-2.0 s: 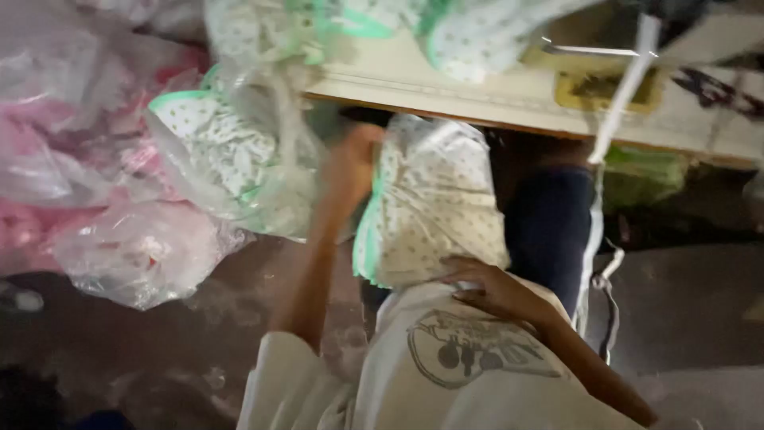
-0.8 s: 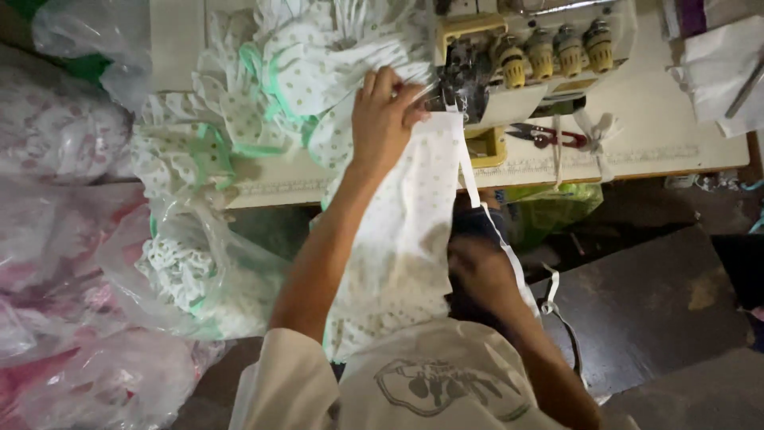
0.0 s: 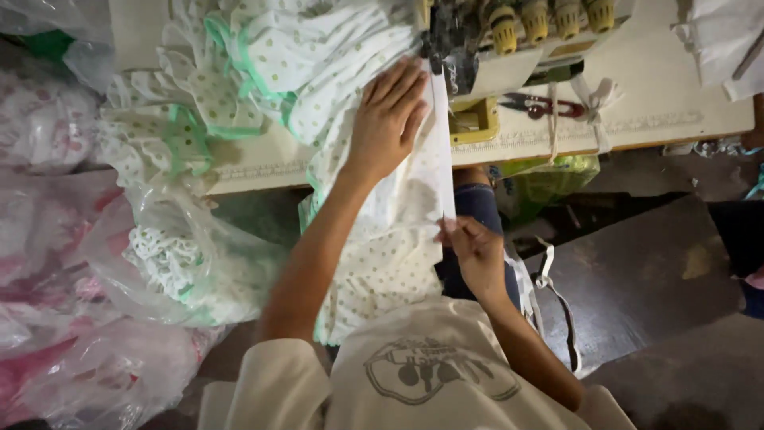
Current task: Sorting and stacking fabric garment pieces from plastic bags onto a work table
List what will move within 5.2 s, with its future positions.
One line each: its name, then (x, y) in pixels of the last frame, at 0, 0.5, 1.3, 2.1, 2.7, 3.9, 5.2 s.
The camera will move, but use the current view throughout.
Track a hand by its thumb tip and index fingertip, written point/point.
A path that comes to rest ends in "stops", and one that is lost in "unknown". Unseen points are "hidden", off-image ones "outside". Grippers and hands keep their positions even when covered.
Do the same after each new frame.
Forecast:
white elastic strip: (446, 191) (465, 186) (444, 195) (452, 204) (438, 123) (445, 204) (436, 101)
dotted garment piece with green trim: (388, 179) (378, 167) (379, 160) (368, 170) (354, 92) (356, 114) (330, 81)
left hand: (425, 106)/(430, 79) (334, 199)/(314, 190) (324, 182)/(318, 190) (279, 209)/(270, 229) (221, 74)/(217, 91) (329, 184)/(324, 180) (236, 108)/(238, 128)
right hand: (450, 223)/(441, 219) (500, 223)/(501, 198) (447, 220)/(443, 234) (457, 275)/(453, 255) (436, 144)/(438, 126) (449, 238)/(442, 242) (437, 125)/(440, 121)

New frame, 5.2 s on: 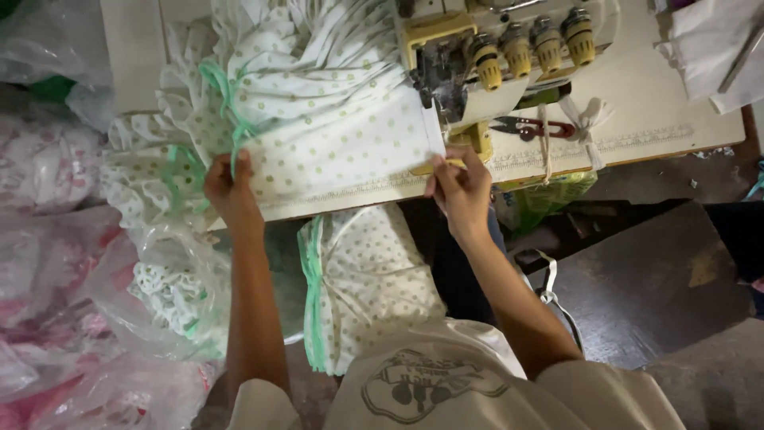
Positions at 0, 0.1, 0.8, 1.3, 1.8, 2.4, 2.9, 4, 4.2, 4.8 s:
white elastic strip: (434, 137) (433, 130) (485, 207) (515, 233) (474, 232) (448, 168) (442, 215) (452, 218) (443, 183) (447, 225)
dotted garment piece with green trim: (334, 137) (331, 128) (281, 120) (309, 153) (309, 153) (309, 153) (309, 153) hidden hidden hidden
dotted garment piece with green trim: (370, 284) (370, 284) (370, 284) (378, 283) (379, 277) (386, 227) (385, 227) (368, 194) (353, 175) (348, 152)
left hand: (242, 152)/(245, 171) (235, 137)/(237, 155) (227, 108)/(159, 104) (390, 219)/(386, 223) (373, 229)/(374, 225) (400, 124)/(407, 115) (413, 142)/(417, 116) (281, 235)/(275, 246) (261, 194)/(253, 201) (240, 219)/(238, 228)
right hand: (437, 159)/(439, 155) (434, 147)/(439, 146) (531, 309)/(533, 316) (558, 296)/(554, 291) (408, 299)/(414, 258) (455, 198)/(460, 178) (447, 249)/(434, 251) (456, 263)/(450, 245) (448, 223)/(443, 207) (464, 292)/(454, 290)

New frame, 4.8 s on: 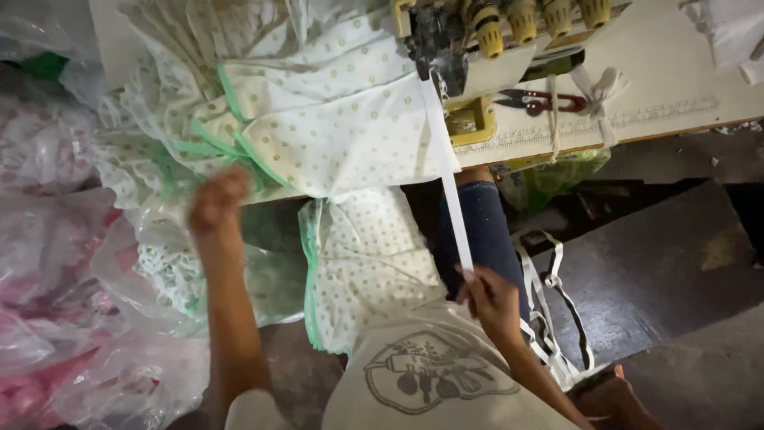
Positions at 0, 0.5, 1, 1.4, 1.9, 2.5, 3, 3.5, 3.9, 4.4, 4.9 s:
white elastic strip: (452, 203) (450, 193) (445, 152) (432, 108) (486, 188) (501, 201) (472, 185) (449, 127) (444, 194) (444, 195) (449, 197)
dotted garment piece with green trim: (346, 125) (375, 167) (351, 148) (312, 84) (293, 104) (296, 82) (296, 82) (296, 82) hidden hidden hidden
dotted garment piece with green trim: hidden hidden (363, 267) (363, 267) (363, 267) (374, 264) (322, 235) (381, 206) (389, 200) (386, 169) (368, 171)
left hand: (234, 198)/(231, 207) (323, 233)/(318, 241) (258, 174)/(253, 188) (205, 87)/(200, 103) (295, 142)/(272, 127) (391, 204)/(391, 202) (261, 118)/(265, 114) (409, 113)/(416, 92) (412, 109)/(417, 85) (344, 213)/(327, 208) (272, 216)/(270, 232)
right hand: (469, 272)/(458, 271) (459, 245)/(450, 242) (450, 201)/(448, 188) (438, 130)/(434, 128) (516, 283)/(518, 289) (525, 262)/(526, 248) (403, 288)/(413, 286) (451, 134)/(446, 126) (448, 236)/(435, 234) (446, 239)/(446, 226) (453, 240)/(447, 226)

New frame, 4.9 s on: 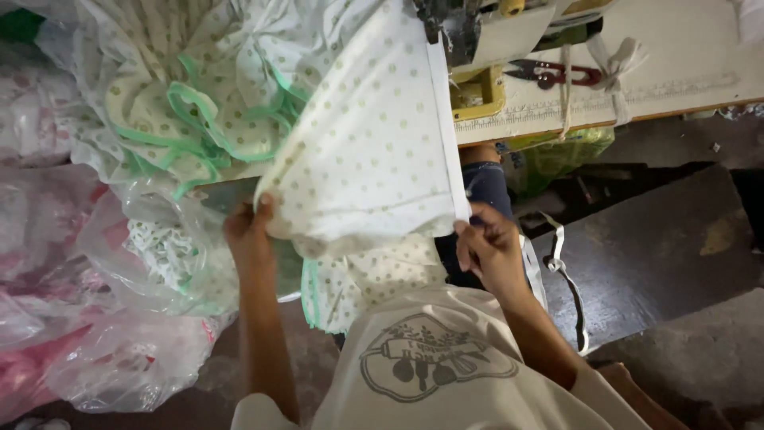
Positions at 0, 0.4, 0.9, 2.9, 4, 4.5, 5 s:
white elastic strip: (455, 179) (445, 114) (458, 184) (487, 214) (487, 214) (449, 170) (452, 191)
dotted garment piece with green trim: (370, 149) (343, 123) (286, 58) stops
dotted garment piece with green trim: hidden hidden (370, 236) (377, 251) (386, 180) (389, 189) (387, 151)
left hand: (269, 195)/(266, 212) (218, 116)/(211, 129) (247, 171)/(250, 169) (399, 189)/(402, 190) (402, 50)/(405, 45) (420, 86)/(429, 60) (343, 196)/(315, 188)
right hand: (458, 224)/(452, 209) (448, 140)/(446, 125) (472, 247)/(464, 239) (519, 232)/(515, 226) (452, 213)/(455, 187) (453, 197)/(445, 214) (454, 240)/(454, 223)

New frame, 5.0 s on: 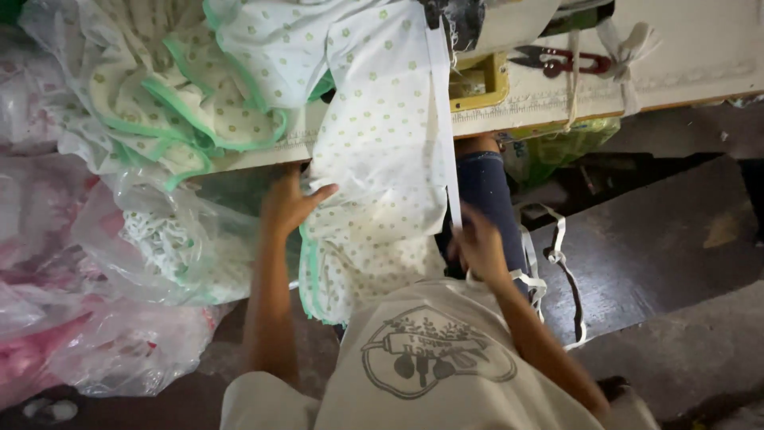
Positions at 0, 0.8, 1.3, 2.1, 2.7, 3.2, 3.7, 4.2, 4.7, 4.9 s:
white elastic strip: (451, 179) (454, 142) (448, 102) (452, 165) (442, 64) (459, 141) (481, 171) (500, 187) (469, 155) (469, 155)
dotted garment piece with green trim: (384, 137) (357, 129) (316, 70) (364, 140) (316, 63) (351, 8) (263, 65) stops
dotted garment piece with green trim: hidden hidden hidden hidden (363, 234) (363, 234) (363, 234) (379, 237) (317, 205) (371, 170)
left hand: (339, 184)/(310, 175) (247, 159)/(242, 170) (158, 66)/(154, 67) (284, 209)/(280, 226) (209, 89)/(209, 113) outside (347, 172)/(347, 168) (385, 178)/(386, 178) (230, 124)/(228, 111) (354, 32)/(372, 39)
right hand: (452, 230)/(452, 212) (460, 198)/(461, 170) (457, 146)/(452, 133) (460, 221)/(453, 212) (447, 96)/(446, 82) (473, 220)/(468, 227) (530, 223)/(523, 245) (532, 249)/(533, 241) (394, 276)/(411, 270) (424, 259)/(420, 249)

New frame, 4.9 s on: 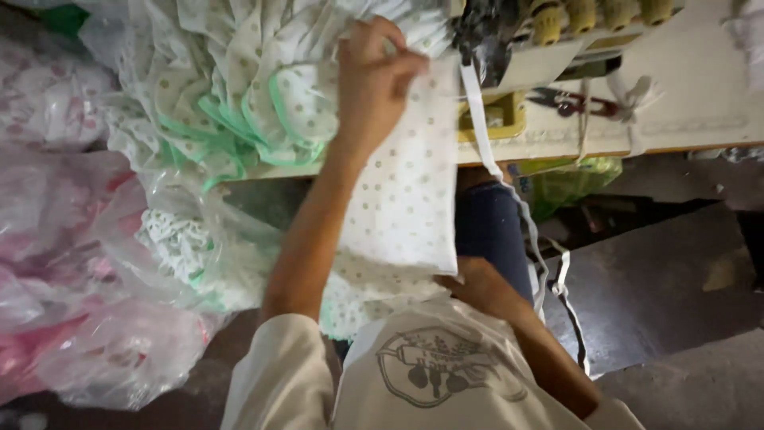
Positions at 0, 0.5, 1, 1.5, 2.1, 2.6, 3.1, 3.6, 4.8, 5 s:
white elastic strip: (495, 170) (503, 125) (466, 207) (467, 208) (470, 133) (471, 194) (467, 182) (473, 125) (511, 211) (525, 234)
dotted garment piece with green trim: (400, 185) (411, 192) (410, 151) (396, 174) (362, 121) (360, 101) (395, 147) (373, 124) (261, 122) (261, 122)
left hand: (403, 61)/(418, 68) (450, 103)/(457, 78) (370, 167)/(356, 175) (312, 225)/(298, 240) (248, 114)/(243, 127) (288, 187)/(282, 172) (331, 227)/(322, 228) (274, 156)/(267, 167) (401, 188)/(387, 194) (402, 171)/(393, 178)
right hand: (440, 276)/(436, 267) (512, 141)/(495, 150) (470, 276)/(467, 269) (469, 263)/(463, 260) (468, 156)/(468, 141) (485, 265)/(480, 258) (471, 232)/(462, 232) (478, 166)/(478, 158) (565, 222)/(559, 228) (559, 263)/(563, 252)

